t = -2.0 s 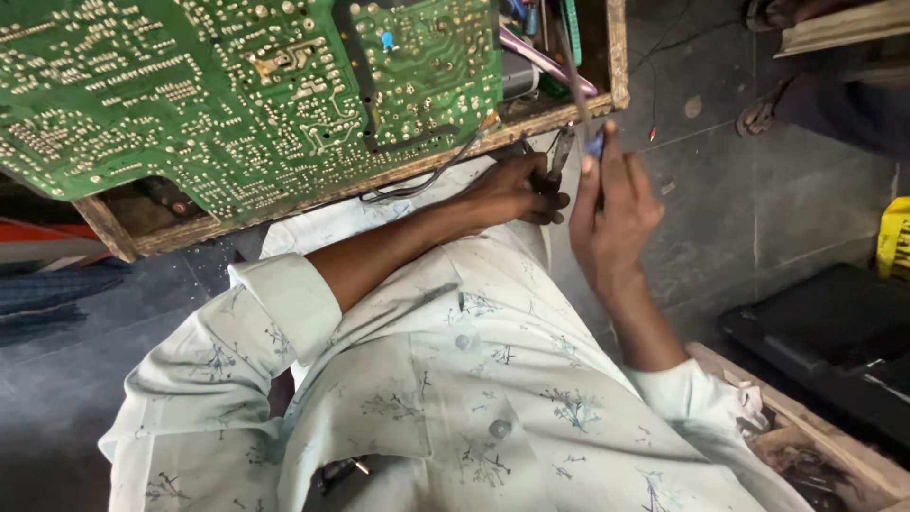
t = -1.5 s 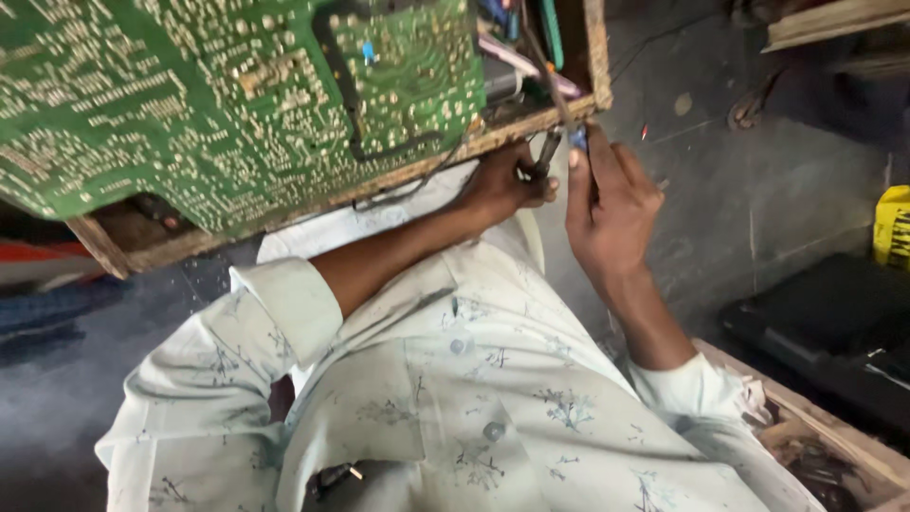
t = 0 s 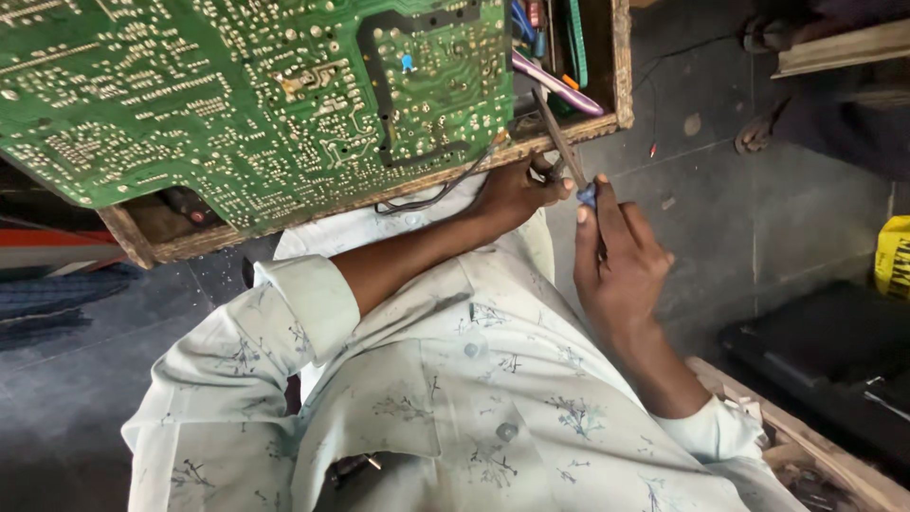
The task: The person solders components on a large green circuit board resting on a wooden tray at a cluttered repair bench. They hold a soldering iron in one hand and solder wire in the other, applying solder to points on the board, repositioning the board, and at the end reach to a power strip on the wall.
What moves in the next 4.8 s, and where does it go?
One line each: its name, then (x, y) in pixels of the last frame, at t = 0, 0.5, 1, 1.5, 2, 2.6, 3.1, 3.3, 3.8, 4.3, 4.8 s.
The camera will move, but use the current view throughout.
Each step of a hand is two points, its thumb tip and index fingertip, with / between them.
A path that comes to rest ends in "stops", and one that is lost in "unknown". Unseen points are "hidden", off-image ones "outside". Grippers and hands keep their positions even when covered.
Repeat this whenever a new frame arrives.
black-handled soldering iron: (550, 171) (546, 167) (549, 163) (546, 163) (545, 170) (533, 194) (581, 141) (613, 122) outside outside outside
blue-handled metal file: (583, 185) (581, 187) (587, 165) (599, 165) (575, 176) (569, 30) (575, 37) stops
left hand: (569, 187)/(555, 171) (566, 182)/(554, 159) (566, 179)/(555, 155) (561, 182)/(550, 153) (563, 186)/(549, 166) (549, 232)/(554, 198) (599, 197)/(543, 196) (624, 196)/(579, 181) (529, 186)/(531, 125) (434, 149)/(432, 133) (428, 143)/(424, 131)
right hand: (584, 210)/(599, 175) (591, 212)/(604, 179) (591, 193)/(604, 162) (595, 195)/(610, 160) (588, 198)/(602, 163) (603, 71)/(608, 27) (580, 194)/(595, 191) (604, 166)/(633, 148) outside outside outside

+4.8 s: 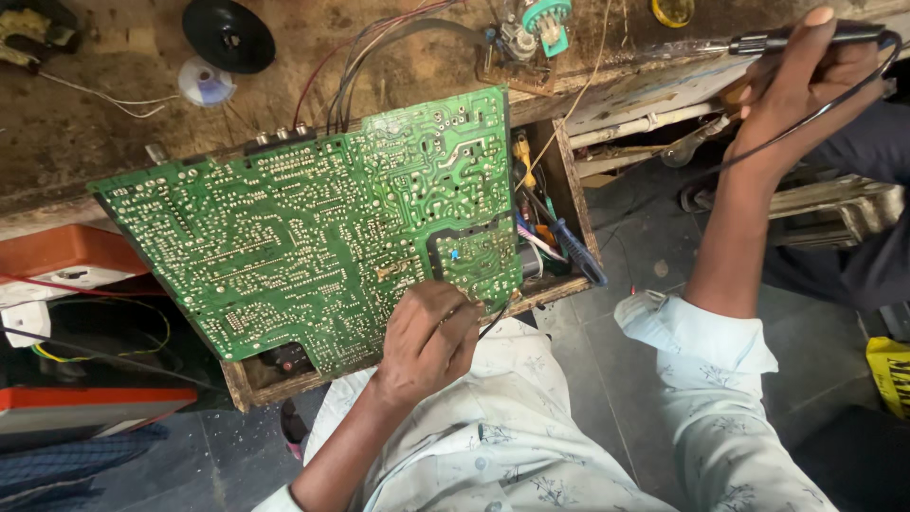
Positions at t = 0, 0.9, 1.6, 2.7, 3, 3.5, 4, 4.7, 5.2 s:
black-handled soldering iron: (756, 44) (750, 49) (755, 49) outside outside outside (824, 46) (788, 78) (748, 69)
right hand: (823, 50)/(797, 55) (808, 45)/(812, 60) (819, 38)/(822, 61) outside/(831, 9) outside/(828, 13) outside/(822, 11) (862, 32)/(834, 46) (873, 58)/(836, 84) (810, 51)/(789, 73)

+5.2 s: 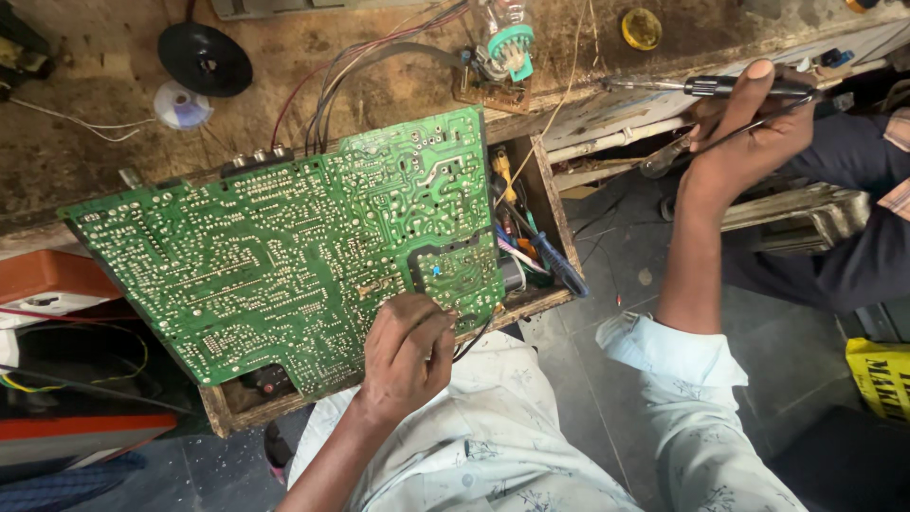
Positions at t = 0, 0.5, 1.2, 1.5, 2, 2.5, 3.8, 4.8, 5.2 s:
black-handled soldering iron: (711, 87) (710, 84) (755, 36) (753, 33) (771, 41) (753, 32) (752, 17) (651, 173) (614, 231)
right hand: (767, 70)/(749, 90) (768, 68)/(754, 87) (817, 17)/(798, 24) (813, 13)/(787, 22) (836, 27)/(799, 56) (816, 15)/(784, 27) outside/(795, 5) (756, 57)/(758, 62) (661, 195)/(640, 210)

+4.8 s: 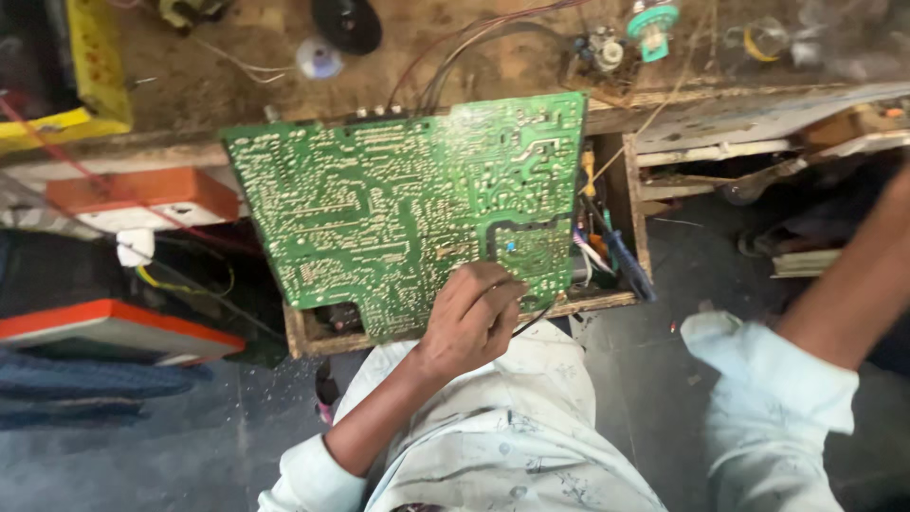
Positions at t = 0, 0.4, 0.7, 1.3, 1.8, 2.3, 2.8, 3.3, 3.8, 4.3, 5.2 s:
black-handled soldering iron: (744, 188) (691, 241) (677, 226) (642, 217) (640, 217) (640, 218) (641, 221) (646, 219) (643, 218) (636, 227) (645, 218)
left hand: (513, 297)/(521, 284) (503, 299)/(511, 288) (480, 293)/(487, 282) stops
right hand: (890, 82)/(892, 87) (751, 212)/(723, 224) (712, 212)/(694, 219) (692, 216)/(668, 221) (693, 212)/(666, 231) (693, 213)/(661, 222) (692, 216)/(665, 229) (696, 217)/(672, 224) (695, 213)/(667, 224) (688, 222)/(662, 229) (687, 204)/(664, 220)

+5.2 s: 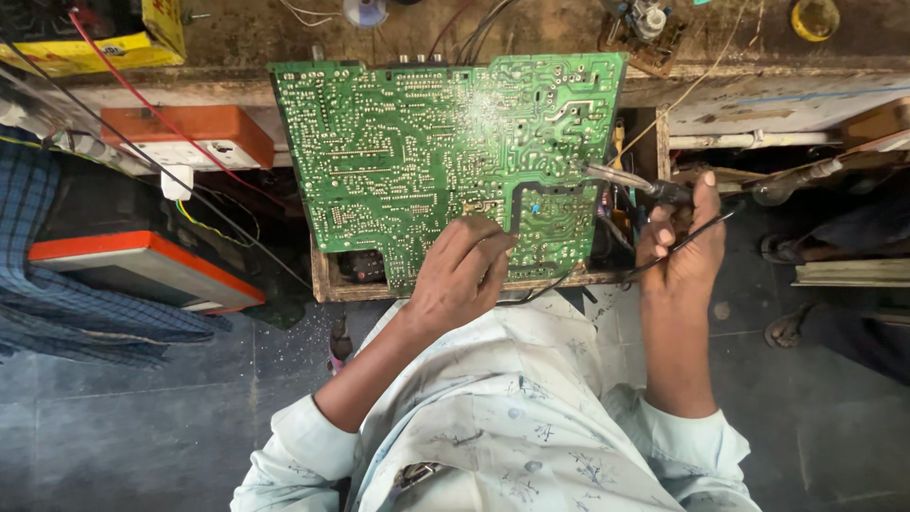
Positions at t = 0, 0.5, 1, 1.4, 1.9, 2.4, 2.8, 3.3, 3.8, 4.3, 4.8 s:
black-handled soldering iron: (668, 193) (661, 177) (654, 176) (655, 175) (656, 178) (674, 188) (667, 169) (662, 170) (703, 178) (744, 187) (713, 198)
right hand: (713, 180)/(688, 196) (715, 167)/(685, 186) (710, 162)/(680, 182) (713, 162)/(683, 180) (712, 165)/(682, 186) (731, 173)/(702, 194) (724, 156)/(695, 175) (719, 152)/(688, 170) (764, 166)/(727, 185) (801, 183)/(766, 197) (762, 187)/(730, 211)

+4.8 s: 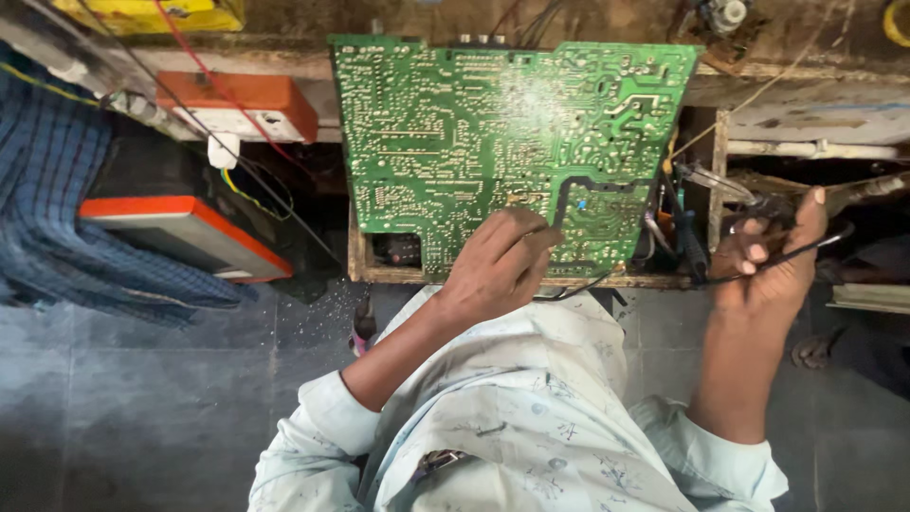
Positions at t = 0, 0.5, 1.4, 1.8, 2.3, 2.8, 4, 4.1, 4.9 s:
black-handled soldering iron: (765, 208) (777, 206) (789, 205) (794, 209) (793, 206) (871, 182) (765, 207) (757, 211) (746, 211)
right hand: (822, 201)/(783, 223) (840, 199)/(804, 207) (868, 203)/(824, 211) (879, 213)/(831, 223) (884, 213)/(824, 223) outside/(884, 187) (828, 220)/(798, 217) (817, 227)/(790, 221) (796, 235)/(777, 224)

